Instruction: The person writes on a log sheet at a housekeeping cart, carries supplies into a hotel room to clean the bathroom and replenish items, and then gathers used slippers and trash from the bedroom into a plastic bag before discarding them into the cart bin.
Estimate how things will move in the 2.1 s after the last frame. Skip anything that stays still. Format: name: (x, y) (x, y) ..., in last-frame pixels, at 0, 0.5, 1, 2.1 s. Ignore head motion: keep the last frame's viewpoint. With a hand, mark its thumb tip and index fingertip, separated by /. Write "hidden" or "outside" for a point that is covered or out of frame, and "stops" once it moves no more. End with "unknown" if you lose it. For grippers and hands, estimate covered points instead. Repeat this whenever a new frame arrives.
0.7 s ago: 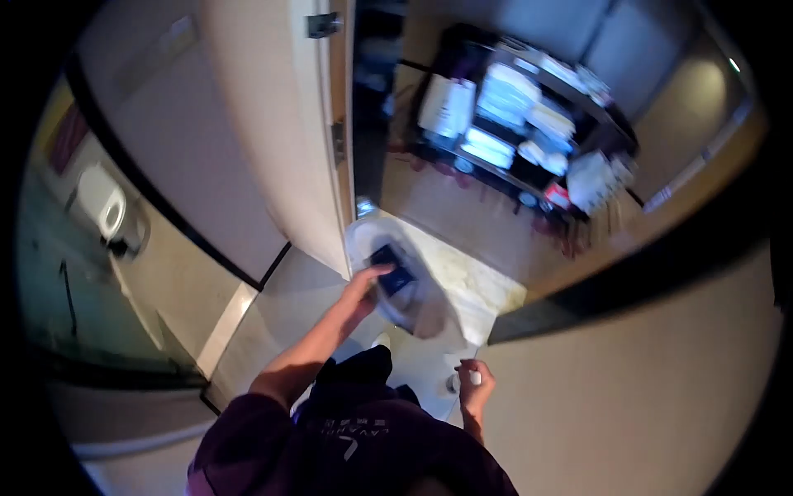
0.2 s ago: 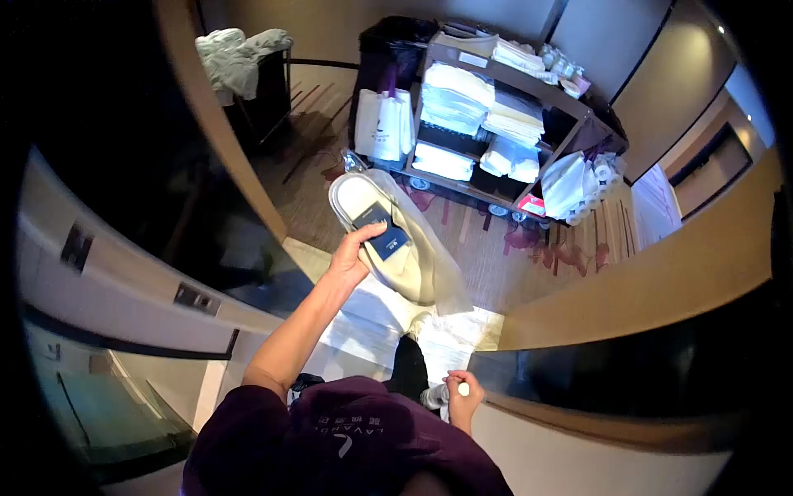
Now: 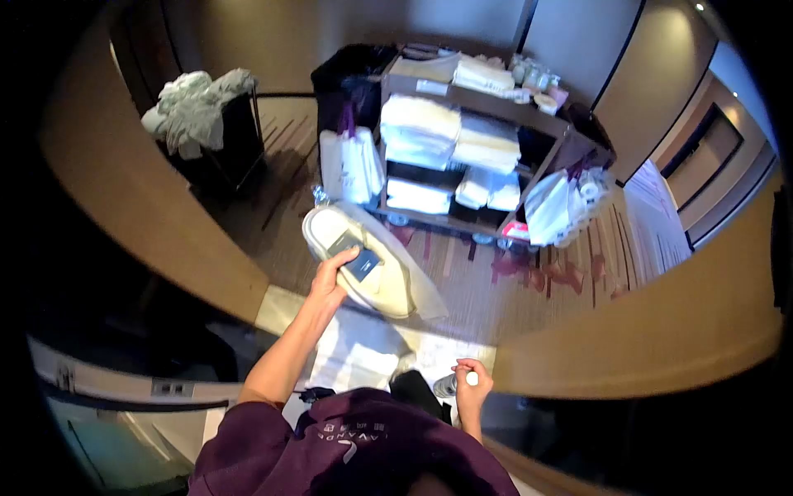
white slippers in clear plastic bag with blue card: (365, 262) (342, 74) (369, 27) (354, 79)
clear plastic bottle with white cap: (454, 383) (485, 272) (460, 187) (445, 141)
left hand: (356, 253)/(357, 246) (341, 68)/(320, 62) (371, 26)/(356, 21) (357, 75)/(356, 67)
right hand: (461, 369)/(460, 365) (482, 259)/(480, 258) (459, 181)/(458, 181) (444, 139)/(444, 137)

